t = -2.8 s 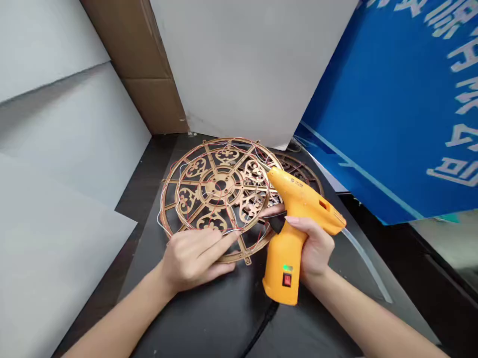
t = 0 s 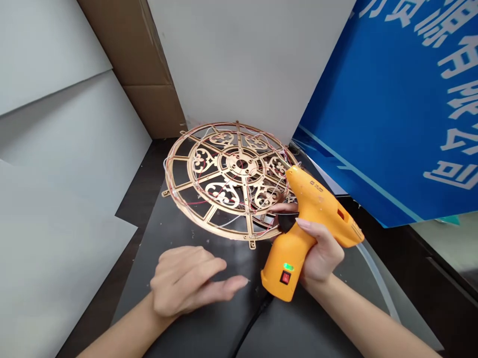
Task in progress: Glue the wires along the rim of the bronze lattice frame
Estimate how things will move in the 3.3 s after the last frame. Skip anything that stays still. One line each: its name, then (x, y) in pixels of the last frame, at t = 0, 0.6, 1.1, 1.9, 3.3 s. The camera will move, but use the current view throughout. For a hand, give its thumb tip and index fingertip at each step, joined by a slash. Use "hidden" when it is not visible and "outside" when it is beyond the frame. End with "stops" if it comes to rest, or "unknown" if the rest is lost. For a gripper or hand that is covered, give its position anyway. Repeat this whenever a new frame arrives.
orange hot glue gun: (314, 216) (290, 215) (287, 210) (285, 209) (305, 195)
round bronze lattice frame with wires: (241, 165) (218, 172) (207, 160) (212, 162) (210, 172)
left hand: (239, 268)/(231, 263) (225, 223)/(229, 202) (229, 227)/(232, 210) (231, 231)/(232, 213) (211, 213)/(213, 205)
right hand: (296, 220)/(286, 201) (273, 219)/(261, 204) (276, 223)/(260, 193) (282, 224)/(259, 186) (300, 195)/(289, 171)

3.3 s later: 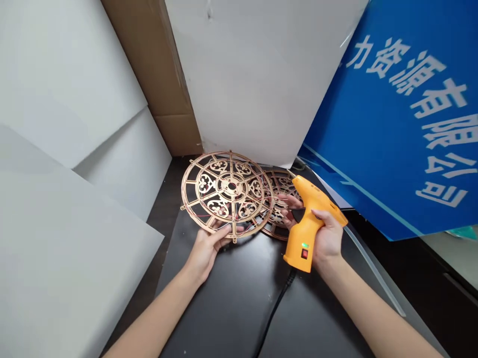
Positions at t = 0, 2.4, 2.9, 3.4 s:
orange hot glue gun: (314, 209) (297, 217) (298, 216) (291, 214)
round bronze lattice frame with wires: (231, 188) (238, 205) (237, 208) (232, 228)
right hand: (310, 209)/(299, 187) (290, 212)/(280, 197) (293, 213)/(280, 202) (284, 215)/(271, 204)

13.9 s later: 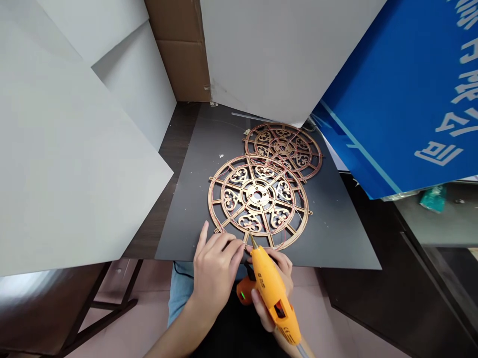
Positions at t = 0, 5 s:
round bronze lattice frame with wires: (258, 197) (256, 181)
left hand: (241, 243)/(244, 249) (229, 233)/(230, 214)

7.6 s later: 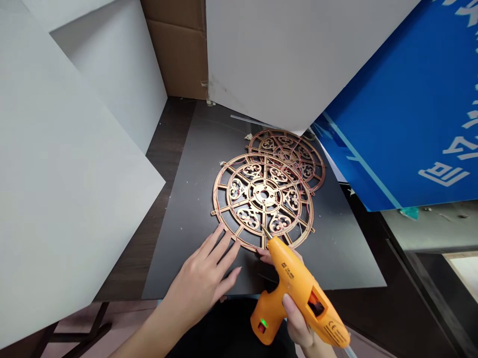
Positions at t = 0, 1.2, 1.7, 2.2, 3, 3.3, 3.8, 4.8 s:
orange hot glue gun: hidden (284, 232) (277, 230) (270, 227) (264, 231) (264, 229) (264, 229) (272, 223)
left hand: (235, 264)/(244, 241) (245, 275)/(253, 249) (246, 277)/(251, 252) (247, 276)/(250, 253) (245, 278)/(249, 254) (239, 272)/(235, 235) (231, 266)/(233, 231) (226, 218)/(226, 221)

